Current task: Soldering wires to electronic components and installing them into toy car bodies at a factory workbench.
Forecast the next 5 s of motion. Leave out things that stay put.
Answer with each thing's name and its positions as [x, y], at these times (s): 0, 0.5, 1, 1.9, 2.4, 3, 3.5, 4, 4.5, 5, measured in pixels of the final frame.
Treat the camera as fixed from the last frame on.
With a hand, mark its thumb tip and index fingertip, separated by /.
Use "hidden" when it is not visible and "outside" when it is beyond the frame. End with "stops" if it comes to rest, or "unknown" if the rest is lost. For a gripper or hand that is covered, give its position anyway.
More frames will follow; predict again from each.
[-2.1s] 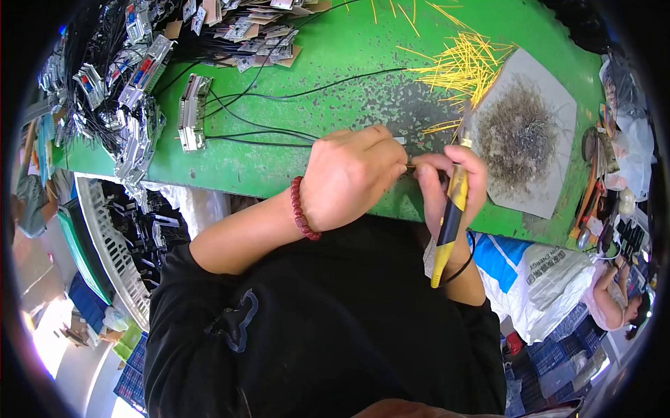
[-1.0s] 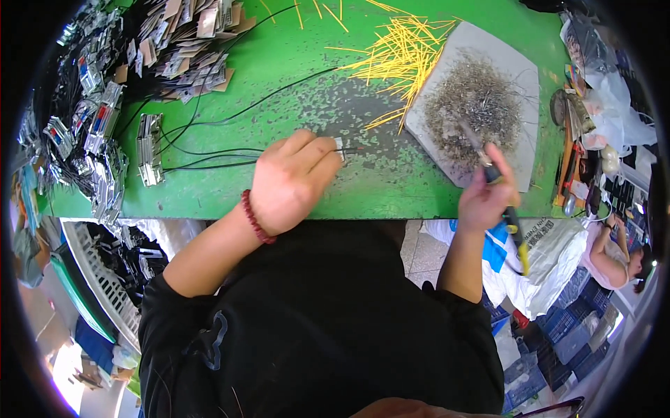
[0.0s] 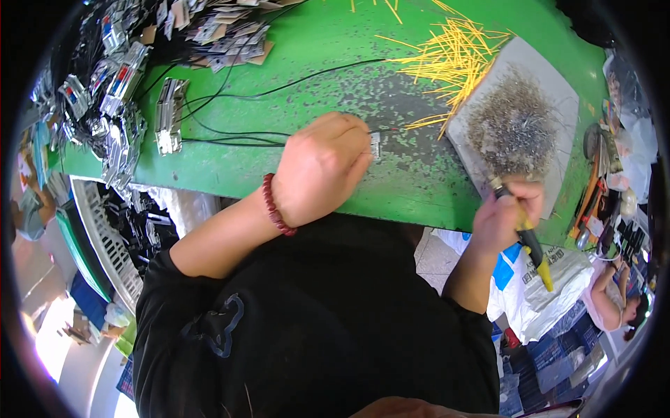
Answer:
yellow and black soldering iron: [518, 222] [461, 219] [458, 218] [462, 219] [459, 217] [470, 222] [464, 196] [490, 204] [455, 187] [459, 205]
black wires attached to metal components: [241, 136] [241, 139] [239, 140] [240, 138] [242, 136] [240, 132] [239, 132] [241, 130] [231, 133] [227, 135]
left hand: [364, 150]/[361, 148] [367, 147]/[363, 145] [368, 147]/[363, 144] [363, 146]/[359, 145] [367, 145]/[359, 144] [369, 144]/[359, 142] [370, 145]/[360, 143] [365, 147]/[358, 144] [376, 158]/[376, 151] [370, 166]/[371, 162]
right hand: [505, 193]/[511, 189] [428, 197]/[445, 186] [424, 195]/[442, 186] [429, 196]/[446, 186] [425, 194]/[443, 184] [453, 204]/[473, 186] [440, 168]/[450, 133] [478, 188]/[484, 158] [406, 143]/[436, 121] [410, 174]/[450, 155]

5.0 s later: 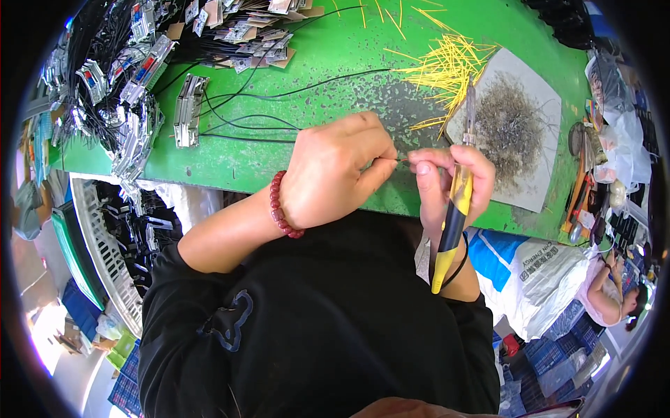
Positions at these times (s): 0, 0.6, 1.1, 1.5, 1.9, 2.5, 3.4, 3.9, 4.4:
yellow and black soldering iron: [461, 190] [447, 187] [536, 198] [536, 195] [535, 198] [466, 208] [464, 206] [462, 205] [458, 202]
black wires attached to metal components: [253, 126] [260, 127] [263, 123] [267, 121] [264, 123] [255, 125] stops
left hand: [381, 160]/[383, 155] [382, 167]/[382, 160] [368, 147]/[369, 147] [367, 148]/[368, 147] [362, 145]/[362, 145] [373, 145]/[371, 144] stops
right hand: [416, 167]/[450, 147] [404, 161]/[426, 140] [528, 172]/[532, 161] [525, 167]/[531, 165] [528, 176]/[533, 175] [442, 191]/[452, 183] [439, 190]/[449, 181] [436, 188]/[446, 180] [429, 188]/[443, 179]

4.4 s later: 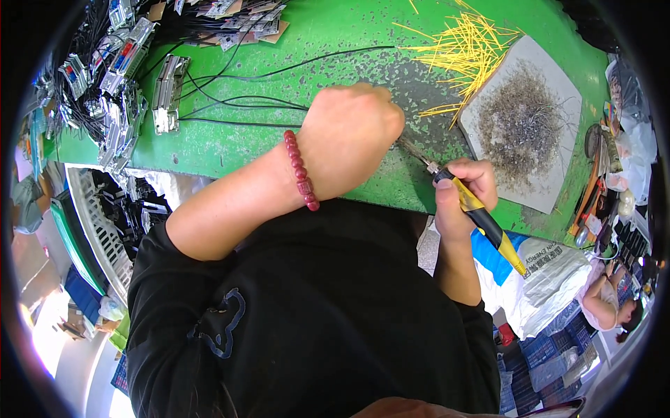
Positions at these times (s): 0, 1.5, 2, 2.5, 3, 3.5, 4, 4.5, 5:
yellow and black soldering iron: [468, 201] [493, 179] [455, 183] [454, 200] [448, 201] [450, 184] [419, 168] [408, 161] [541, 217]
black wires attached to metal components: [246, 106] [216, 86] [233, 103] [231, 107] [232, 106] [233, 106] [240, 102] [264, 83] [282, 74]
small bunch of short yellow wires: hidden [355, 148] hidden hidden hidden hidden hidden [372, 90] [366, 88]
left hand: [383, 129]/[372, 129] [365, 20]/[360, 17] [374, 155]/[378, 145] [369, 153]/[369, 150] [370, 161]/[366, 158] [373, 160]/[371, 157] [359, 150]/[360, 147] [373, 144]/[376, 142] [369, 135]/[373, 133]
right hand: [438, 182]/[453, 173] [470, 158]/[484, 136] [400, 152]/[436, 129] [406, 164]/[443, 150] [399, 163]/[425, 157] [393, 161]/[429, 129] [406, 154]/[384, 139] [392, 147]/[390, 117] [548, 206]/[539, 173]

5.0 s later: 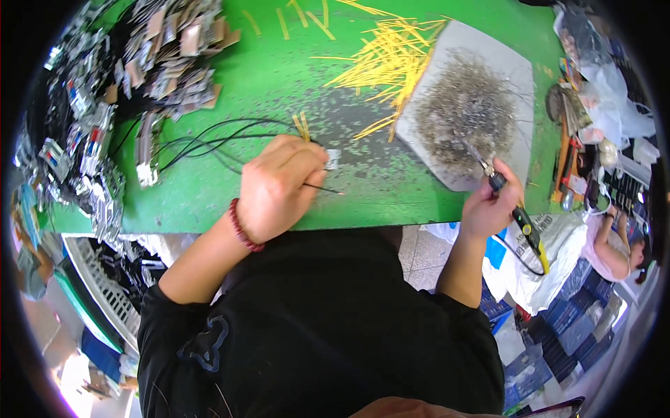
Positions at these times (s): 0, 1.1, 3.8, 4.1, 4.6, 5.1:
yellow and black soldering iron: [509, 201] [516, 193] [431, 214] [430, 214] [427, 213] [423, 210]
black wires attached to metal components: [225, 135] [218, 139] [209, 141] stops
right hand: [512, 188]/[497, 157] [502, 168]/[510, 168] [401, 196]/[413, 188] [400, 195]/[413, 188] [395, 198]/[409, 187] [390, 195]/[405, 185]

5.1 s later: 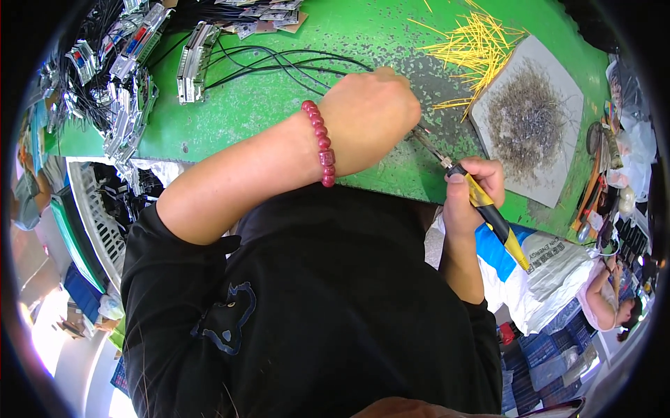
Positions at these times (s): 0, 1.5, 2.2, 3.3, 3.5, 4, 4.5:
yellow and black soldering iron: [477, 195] [476, 195] [480, 198] [444, 161] [454, 168] [451, 155] [440, 152]
right hand: [449, 173]/[464, 167] [449, 172]/[464, 166] [454, 178]/[470, 169] [418, 125]/[433, 110] [421, 132]/[442, 113] [424, 123]/[437, 100] [411, 129]/[427, 102]

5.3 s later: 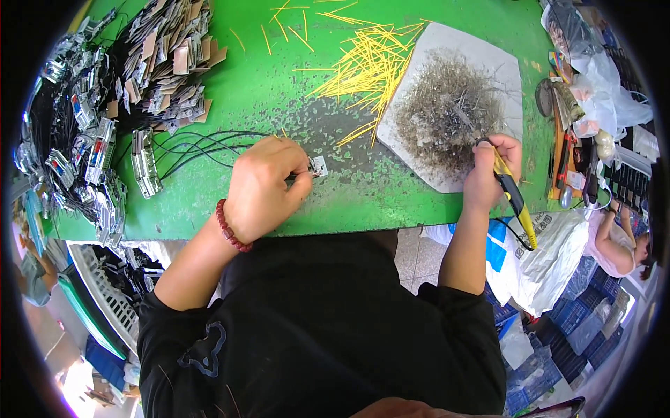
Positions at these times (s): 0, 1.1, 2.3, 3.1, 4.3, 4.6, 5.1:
yellow and black soldering iron: [502, 176] [414, 218] [409, 216] [409, 214] [408, 205] [419, 210] [414, 214]
right hand: [480, 141]/[488, 139] [381, 206]/[398, 194] [377, 203]/[395, 191] [377, 202]/[395, 190] [374, 195]/[389, 183] [387, 199]/[405, 186] [384, 203]/[402, 187]

